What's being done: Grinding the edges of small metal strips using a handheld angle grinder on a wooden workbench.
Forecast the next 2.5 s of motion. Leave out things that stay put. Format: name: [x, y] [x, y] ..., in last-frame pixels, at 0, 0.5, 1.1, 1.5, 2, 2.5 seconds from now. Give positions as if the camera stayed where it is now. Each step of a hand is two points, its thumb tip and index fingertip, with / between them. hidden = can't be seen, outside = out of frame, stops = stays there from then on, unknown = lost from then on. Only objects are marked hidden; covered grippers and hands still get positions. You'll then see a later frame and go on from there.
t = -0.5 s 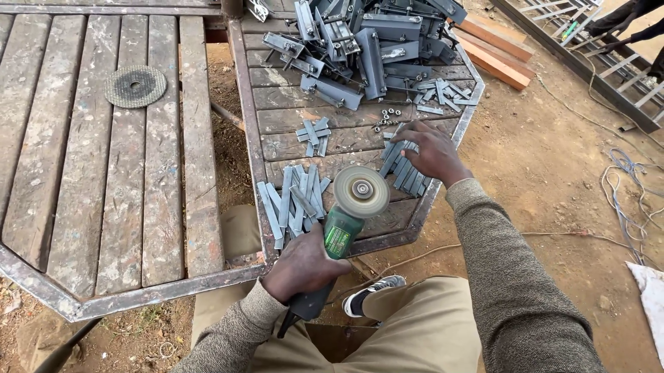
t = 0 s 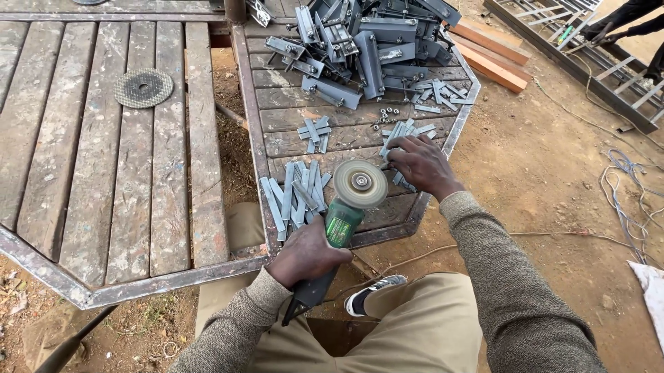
small gray metal strip: hidden [403, 163] [388, 187] [384, 202] [393, 183] [381, 201]
right hand: [389, 162]/[393, 161] [414, 172]/[406, 161] [397, 196]/[393, 192] [391, 215]/[393, 204] [402, 186]/[400, 188] [394, 200]/[389, 219]

